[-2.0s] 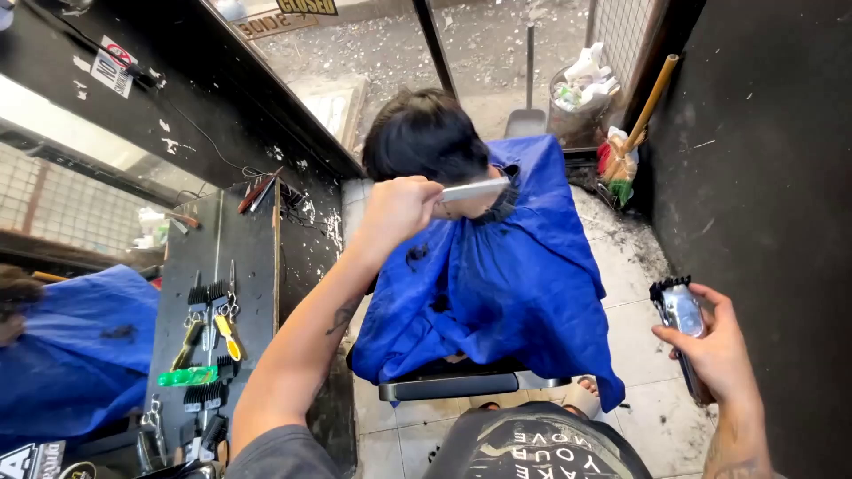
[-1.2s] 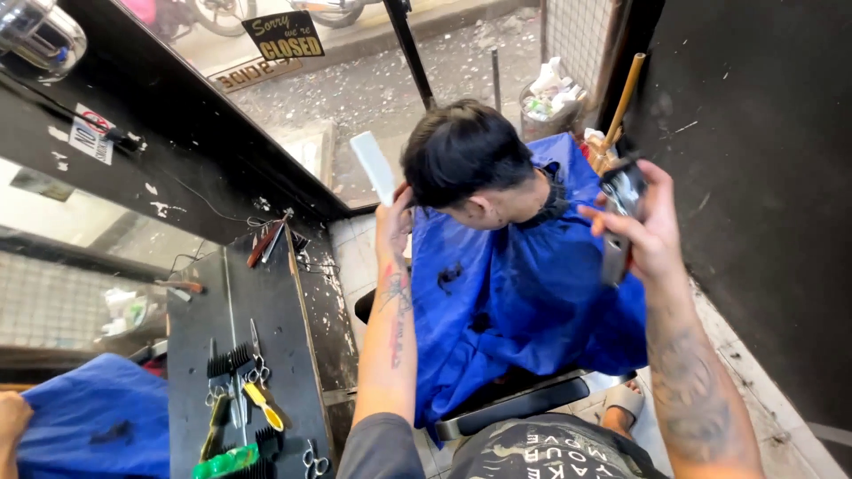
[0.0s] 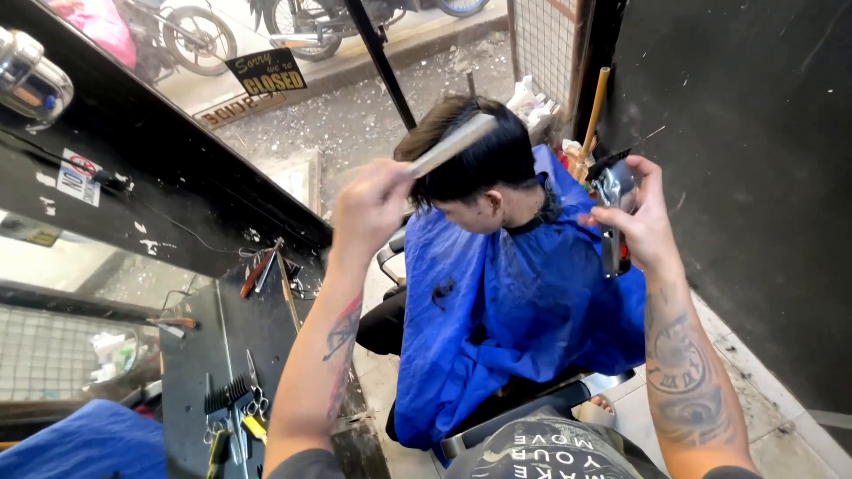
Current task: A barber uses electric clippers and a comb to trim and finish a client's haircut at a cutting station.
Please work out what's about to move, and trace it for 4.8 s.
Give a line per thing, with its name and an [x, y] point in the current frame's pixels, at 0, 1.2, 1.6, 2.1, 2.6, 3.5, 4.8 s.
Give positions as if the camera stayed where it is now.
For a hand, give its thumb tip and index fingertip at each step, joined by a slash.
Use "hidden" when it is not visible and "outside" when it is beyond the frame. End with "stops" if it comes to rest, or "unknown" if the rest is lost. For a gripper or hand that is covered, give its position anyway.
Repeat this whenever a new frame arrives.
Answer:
white comb: [450, 146] [485, 208] [481, 183] [479, 170] [461, 175] [480, 146] [480, 135]
silver electric hair clippers: [614, 213] [485, 246] [518, 256] [539, 185] [480, 197] [538, 159] [544, 143]
left hand: [413, 178]/[418, 175] [449, 223]/[450, 217] [446, 189]/[449, 184] [444, 183]/[447, 179] [449, 184]/[453, 179] [445, 160]/[449, 155] [446, 149]/[452, 143]
right hand: [594, 212]/[627, 164] [492, 269]/[487, 216] [495, 267]/[507, 202] [530, 202]/[543, 158] [475, 215]/[481, 175] [526, 182]/[544, 137] [531, 165]/[549, 119]

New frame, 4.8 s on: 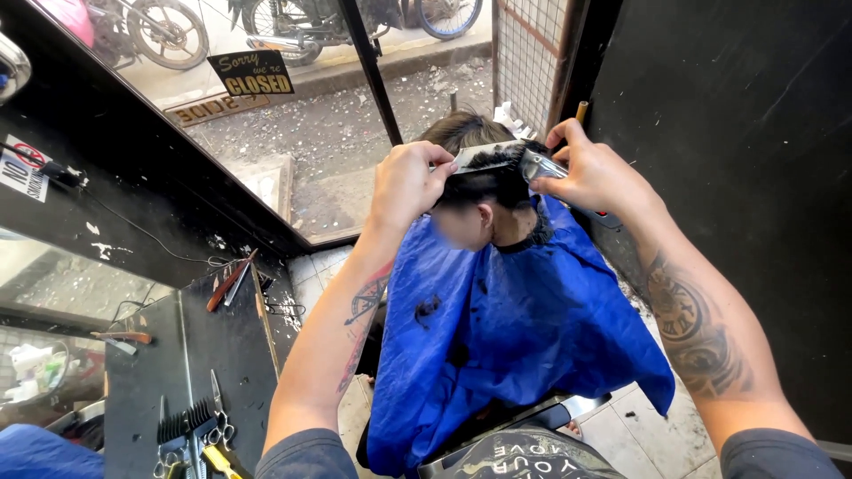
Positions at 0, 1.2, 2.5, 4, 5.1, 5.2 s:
white comb: [485, 157] [483, 182] [459, 203] [466, 177] [470, 148] [465, 151]
silver electric hair clippers: [549, 170] [555, 200] [509, 220] [541, 209] [548, 164] [519, 165]
left hand: [449, 168]/[455, 163] [459, 185]/[462, 180] [449, 208]/[454, 204] [445, 185]/[449, 177] [449, 159]/[456, 153] [450, 161]/[457, 156]
right hand: [536, 191]/[554, 147] [531, 205]/[551, 172] [485, 222]/[503, 184] [509, 209]/[533, 173] [522, 173]/[537, 133] [496, 179]/[509, 136]

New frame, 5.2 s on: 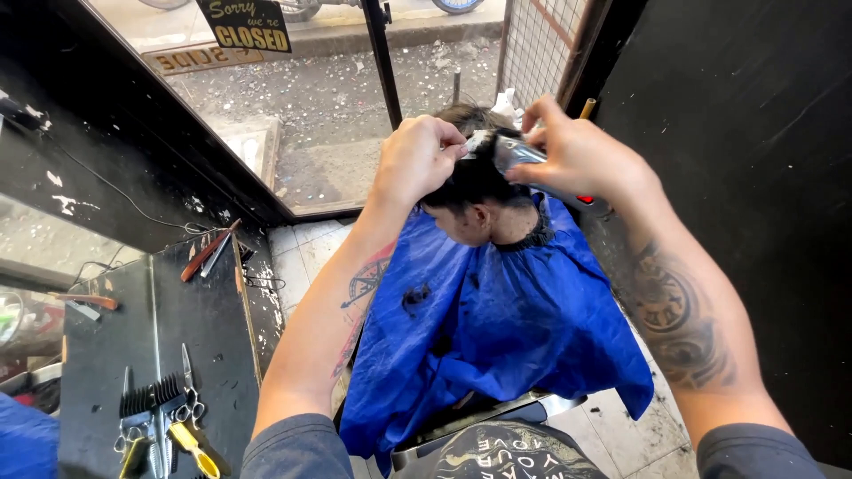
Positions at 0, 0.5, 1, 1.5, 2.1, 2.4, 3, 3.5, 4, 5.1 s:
white comb: [477, 142] [441, 95] [505, 217] [498, 187] [413, 174] [426, 243] [381, 156] [400, 136] [424, 110] [508, 158]
silver electric hair clippers: [535, 165] [671, 294] [678, 412] [684, 428] [686, 440] [684, 439] [569, 232] [548, 198] [567, 191] [659, 298]
left hand: [460, 151]/[468, 147] [403, 122]/[403, 127] [460, 213]/[471, 209] [449, 180]/[461, 185] [372, 171]/[378, 169] [393, 242]/[394, 239] [407, 185]/[402, 187] [425, 169]/[414, 167] [438, 154]/[414, 135] [443, 148]/[447, 153]
right hand: [509, 178]/[528, 132] [663, 270]/[690, 259] [676, 385]/[700, 377] [681, 402]/[707, 391] [668, 426]/[707, 391] [664, 421]/[708, 393] [549, 223]/[585, 169] [531, 191]/[559, 138] [553, 181]/[584, 137] [646, 287]/[680, 250]

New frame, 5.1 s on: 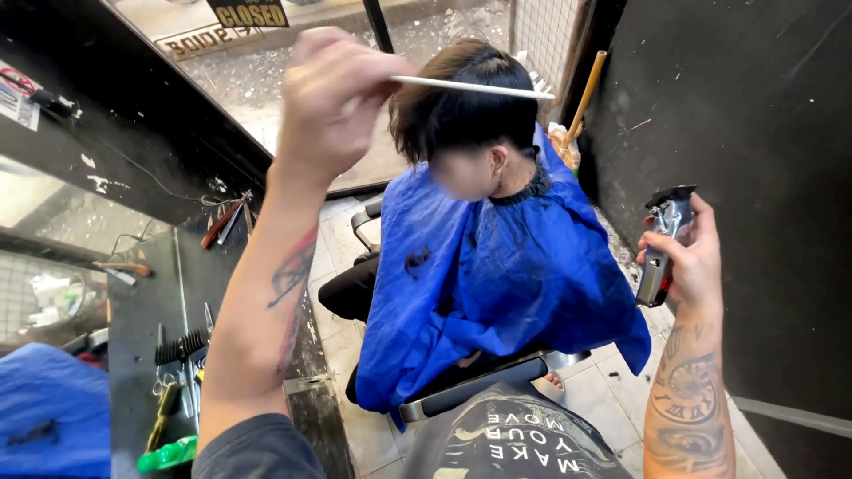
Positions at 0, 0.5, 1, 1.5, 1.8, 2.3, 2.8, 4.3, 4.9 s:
white comb: [471, 88] [405, 239] [446, 136] [441, 153] [443, 151] [443, 150] [452, 159] stops
silver electric hair clippers: [663, 245] [691, 299] [581, 185] [551, 178] [514, 154] [508, 148] [535, 196] [521, 187] [539, 193]
left hand: [406, 83]/[410, 87] [363, 241]/[372, 237] [503, 143]/[498, 150] [495, 156]/[492, 168] [493, 156]/[494, 170] [489, 152]/[491, 166] [494, 160]/[493, 181] stops
right hand: [648, 233]/[687, 194] [678, 282]/[719, 252] [556, 194]/[572, 142] [523, 175]/[533, 117] [512, 178]/[512, 122] [506, 177]/[507, 121] [506, 171]/[526, 147] [495, 165]/[529, 133] [518, 162]/[541, 139]

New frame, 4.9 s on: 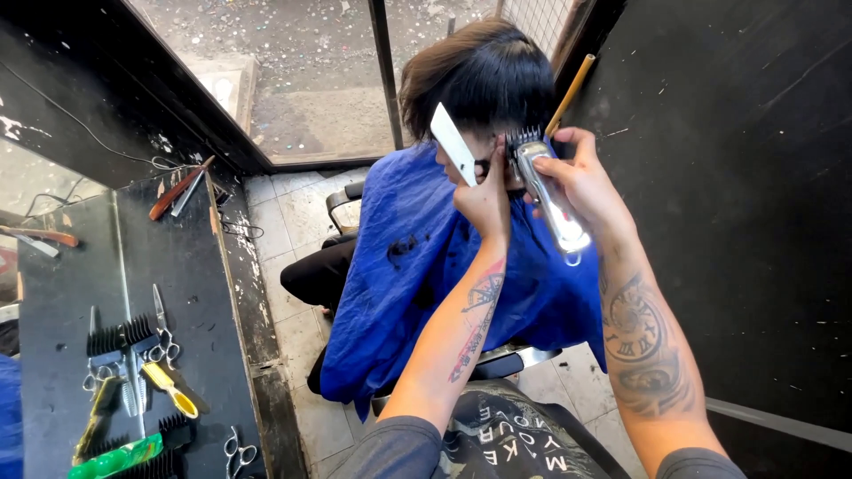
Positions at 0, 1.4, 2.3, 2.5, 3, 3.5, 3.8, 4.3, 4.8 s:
white comb: [454, 144] [435, 39] [383, 93] [409, 98] [415, 99] stops
silver electric hair clippers: [550, 194] [581, 289] [508, 255] [492, 212] [503, 212] [502, 190] stops
left hand: [503, 152]/[493, 175] [395, 75]/[397, 73] [427, 137]/[408, 130] [461, 141]/[434, 126] [471, 144]/[435, 126] [470, 141]/[434, 126] [472, 143]/[437, 123] stops
right hand: [534, 160]/[557, 139] [580, 257]/[599, 240] [495, 228]/[518, 198] [479, 187]/[507, 162] [485, 186]/[519, 161] [491, 161]/[528, 141] stops

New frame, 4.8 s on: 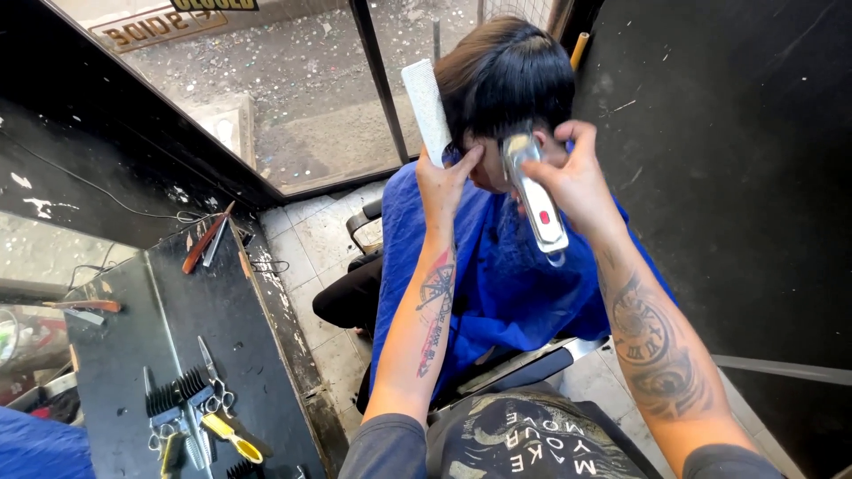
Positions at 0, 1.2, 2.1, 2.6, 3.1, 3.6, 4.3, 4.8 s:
white comb: [427, 112] [448, 211] [424, 320] [412, 309] [489, 116] [471, 156] [476, 155] [339, 56]
silver electric hair clippers: [532, 190] [613, 295] [519, 201] [523, 198] [603, 224] [553, 195] [554, 190] [615, 277]
left hand: [487, 146]/[454, 134] [413, 200]/[419, 198] [417, 341]/[416, 336] [413, 334]/[418, 330] [542, 123]/[533, 141] [515, 159]/[516, 174] [517, 164]/[515, 174] [368, 118]/[351, 101]
right hand: [515, 167]/[550, 139] [591, 283]/[609, 237] [497, 174]/[529, 149] [503, 169]/[538, 141] [588, 200]/[607, 169] [529, 170]/[555, 141] [520, 166]/[556, 134] [603, 249]/[632, 228]

